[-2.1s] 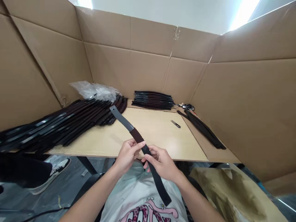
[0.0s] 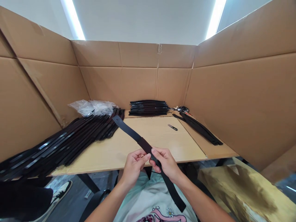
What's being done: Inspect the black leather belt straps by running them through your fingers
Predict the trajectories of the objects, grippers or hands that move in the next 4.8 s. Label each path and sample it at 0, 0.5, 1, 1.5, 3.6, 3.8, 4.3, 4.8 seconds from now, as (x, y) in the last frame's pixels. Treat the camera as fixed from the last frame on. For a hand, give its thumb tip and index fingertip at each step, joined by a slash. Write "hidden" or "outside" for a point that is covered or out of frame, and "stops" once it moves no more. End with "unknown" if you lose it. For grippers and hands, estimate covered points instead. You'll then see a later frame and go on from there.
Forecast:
black curved strap with dark brown cord wrapping: (151, 154) (148, 153) (150, 155) (147, 152) (147, 147) (148, 152) (150, 154) (151, 158)
left hand: (151, 154)/(150, 156) (148, 155)/(142, 158) (149, 157)/(143, 161) (144, 148)/(139, 156) (148, 150)/(143, 153) (149, 153)/(144, 155) (149, 151)/(143, 158) (149, 154)/(142, 159)
right hand: (152, 149)/(149, 158) (151, 160)/(147, 148) (146, 170)/(142, 152) (149, 157)/(144, 148) (150, 156)/(151, 151) (148, 160)/(151, 152) (153, 153)/(154, 157) (144, 167)/(142, 156)

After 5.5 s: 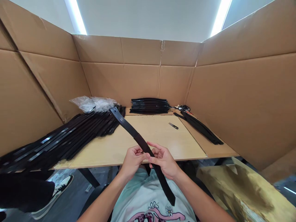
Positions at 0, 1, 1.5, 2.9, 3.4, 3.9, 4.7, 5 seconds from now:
black curved strap with dark brown cord wrapping: (149, 152) (150, 151) (150, 153) (149, 149) (148, 150) (148, 145) (147, 144) (146, 144)
left hand: (152, 154)/(148, 152) (152, 151)/(146, 158) (150, 150)/(143, 157) (146, 146)/(141, 154) (147, 147)/(140, 150) (146, 143)/(141, 149) stops
right hand: (148, 159)/(147, 143) (152, 149)/(152, 158) (153, 149)/(150, 159) (150, 153)/(146, 142) (145, 155)/(145, 150) (151, 147)/(148, 145) (151, 145)/(149, 146) (150, 150)/(146, 144)

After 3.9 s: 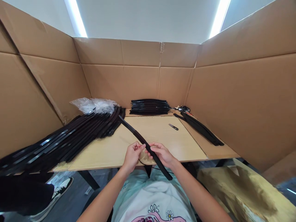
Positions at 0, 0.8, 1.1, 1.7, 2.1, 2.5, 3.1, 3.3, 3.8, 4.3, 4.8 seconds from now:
left hand: (146, 145)/(140, 150) (145, 144)/(139, 150) (146, 145)/(140, 149) (146, 145)/(142, 150) (147, 147)/(142, 149) (148, 148)/(142, 151) (147, 145)/(144, 151) (147, 147)/(145, 151) (147, 146)/(145, 155) (147, 146)/(146, 153) (148, 147)/(143, 155)
right hand: (150, 149)/(148, 146) (151, 147)/(149, 147) (150, 152)/(146, 145) (152, 144)/(152, 147) (148, 156)/(146, 148) (149, 152)/(151, 149) (149, 152)/(147, 145) (149, 153)/(146, 147) (151, 147)/(152, 148) (150, 154)/(147, 147) (148, 159)/(150, 151)

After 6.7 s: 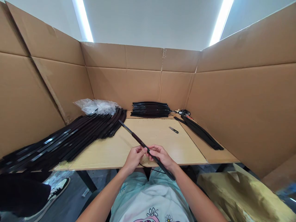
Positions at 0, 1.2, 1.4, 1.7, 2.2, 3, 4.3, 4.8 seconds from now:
right hand: (150, 152)/(147, 149) (148, 155)/(147, 150) (148, 156)/(150, 150) (151, 148)/(150, 148) (148, 160)/(147, 151) (150, 152)/(147, 146) (148, 159)/(149, 151) (151, 150)/(149, 147)

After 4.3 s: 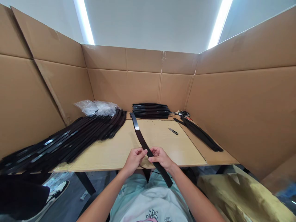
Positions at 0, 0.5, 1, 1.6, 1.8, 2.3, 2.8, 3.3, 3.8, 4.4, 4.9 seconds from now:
black curved strap with dark brown cord wrapping: (148, 151) (145, 146) (143, 146) (147, 147) (145, 147) (149, 150) (146, 146) (144, 146) (145, 146) (147, 147) (148, 149)
left hand: (148, 149)/(142, 157) (147, 148)/(144, 155) (149, 149)/(144, 156) (148, 149)/(144, 157) (148, 149)/(144, 156) (148, 150)/(142, 158) (147, 148)/(143, 157) (149, 150)/(145, 157) stops
right hand: (148, 161)/(148, 153) (151, 151)/(149, 149) (149, 156)/(146, 147) (150, 151)/(150, 149) (150, 152)/(149, 149) (148, 161)/(150, 151) (151, 150)/(150, 148) (148, 158)/(147, 149) (149, 151)/(150, 152) stops

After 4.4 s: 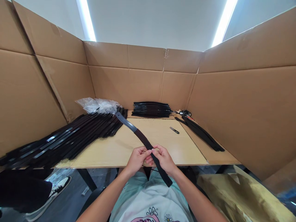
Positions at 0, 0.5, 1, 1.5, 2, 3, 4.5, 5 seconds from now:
left hand: (153, 150)/(150, 156) (152, 149)/(148, 157) (154, 151)/(151, 159) (154, 149)/(150, 158) (155, 152)/(155, 159) (150, 147)/(145, 154) (149, 147)/(144, 153) (151, 150)/(148, 153)
right hand: (152, 149)/(151, 150) (152, 148)/(149, 153) (153, 149)/(151, 157) (153, 148)/(151, 156) (154, 149)/(153, 157) (151, 150)/(147, 147) (153, 149)/(148, 146) (150, 156)/(151, 153)

